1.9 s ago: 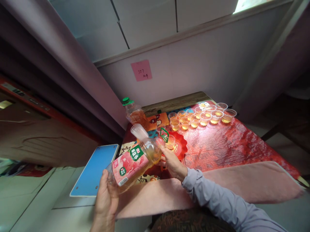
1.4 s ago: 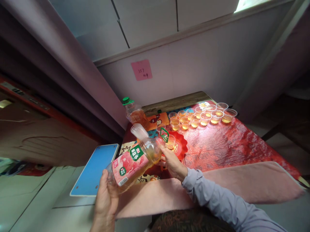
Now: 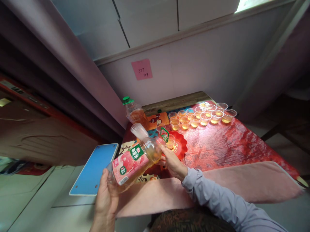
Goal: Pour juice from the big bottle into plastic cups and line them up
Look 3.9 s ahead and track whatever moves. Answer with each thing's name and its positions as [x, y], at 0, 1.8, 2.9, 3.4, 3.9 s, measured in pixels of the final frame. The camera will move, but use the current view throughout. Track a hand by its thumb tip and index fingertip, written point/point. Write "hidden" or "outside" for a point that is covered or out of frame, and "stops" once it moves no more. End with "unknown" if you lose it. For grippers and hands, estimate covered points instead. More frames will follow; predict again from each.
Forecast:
clear plastic cup: [170, 142] [170, 142] [168, 143] [168, 142] [216, 127]
left hand: [108, 168]/[116, 162] [120, 172]/[127, 165] [137, 175]/[118, 158] [138, 172]/[116, 156] [137, 170]/[114, 156]

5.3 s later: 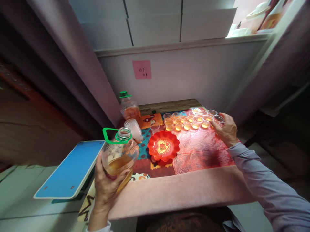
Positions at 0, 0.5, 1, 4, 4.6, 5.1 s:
big juice bottle with pink label and green handle: [120, 158] [121, 159] [122, 158] [122, 160] [125, 156] [126, 155]
clear plastic cup: [217, 122] [223, 130] stops
clear plastic cup: [155, 130] [155, 131] [158, 133] [164, 142] stops
right hand: [209, 121]/[216, 115] [156, 131]/[154, 130] [160, 134]/[161, 136] [146, 144]/[145, 141] [151, 143]/[147, 140] [153, 142]/[149, 141]

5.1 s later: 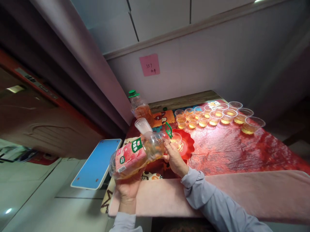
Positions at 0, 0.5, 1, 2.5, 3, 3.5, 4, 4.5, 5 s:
left hand: [116, 168]/[125, 153] [111, 182]/[124, 155] [105, 181]/[121, 158] [105, 178]/[122, 157] stops

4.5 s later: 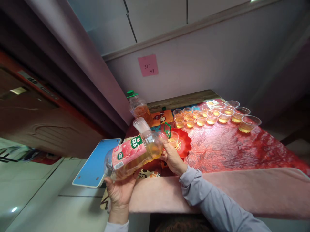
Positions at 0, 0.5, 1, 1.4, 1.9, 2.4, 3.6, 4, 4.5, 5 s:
big juice bottle with pink label and green handle: [134, 153] [134, 154] [135, 154] [134, 154] [135, 153] [135, 153] [139, 153] [138, 156] [130, 156] [126, 158]
left hand: [105, 174]/[121, 155] [105, 175]/[121, 156] [104, 175]/[122, 156] [105, 174]/[120, 157] [105, 174]/[120, 156] [106, 173]/[120, 156] [110, 174]/[121, 156] [122, 168]/[129, 161] [133, 171]/[117, 145] [131, 167]/[110, 149]
right hand: [163, 140]/[158, 140] [163, 140]/[157, 140] [163, 140]/[157, 140] [163, 140]/[158, 140] [163, 140]/[158, 140] [163, 140]/[158, 141] [160, 137]/[159, 137] [146, 143]/[148, 143] [131, 155]/[136, 142] [168, 143]/[171, 131]

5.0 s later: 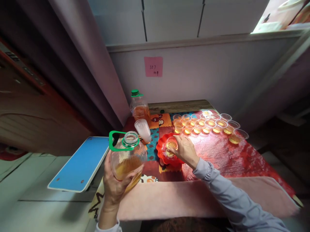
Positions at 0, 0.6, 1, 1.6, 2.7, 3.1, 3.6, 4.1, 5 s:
clear plastic cup: [171, 146] [171, 145] [190, 134] [223, 133] [227, 134] stops
clear plastic cup: hidden hidden hidden hidden hidden [141, 127] [141, 128] [141, 113] [175, 150]
left hand: [134, 171]/[110, 151] [136, 169]/[111, 150] [137, 168]/[111, 149] [138, 168]/[110, 149] [135, 170]/[109, 151] [138, 173]/[109, 154] [137, 175]/[108, 155] [137, 177]/[107, 156] [142, 173]/[113, 152]
right hand: [169, 147]/[172, 136] [168, 146]/[172, 138] [186, 136]/[191, 129] [219, 131]/[226, 127] [220, 127]/[228, 122] [166, 126]/[163, 127] [143, 128]/[144, 130] [144, 116]/[147, 116] [176, 151]/[177, 139]

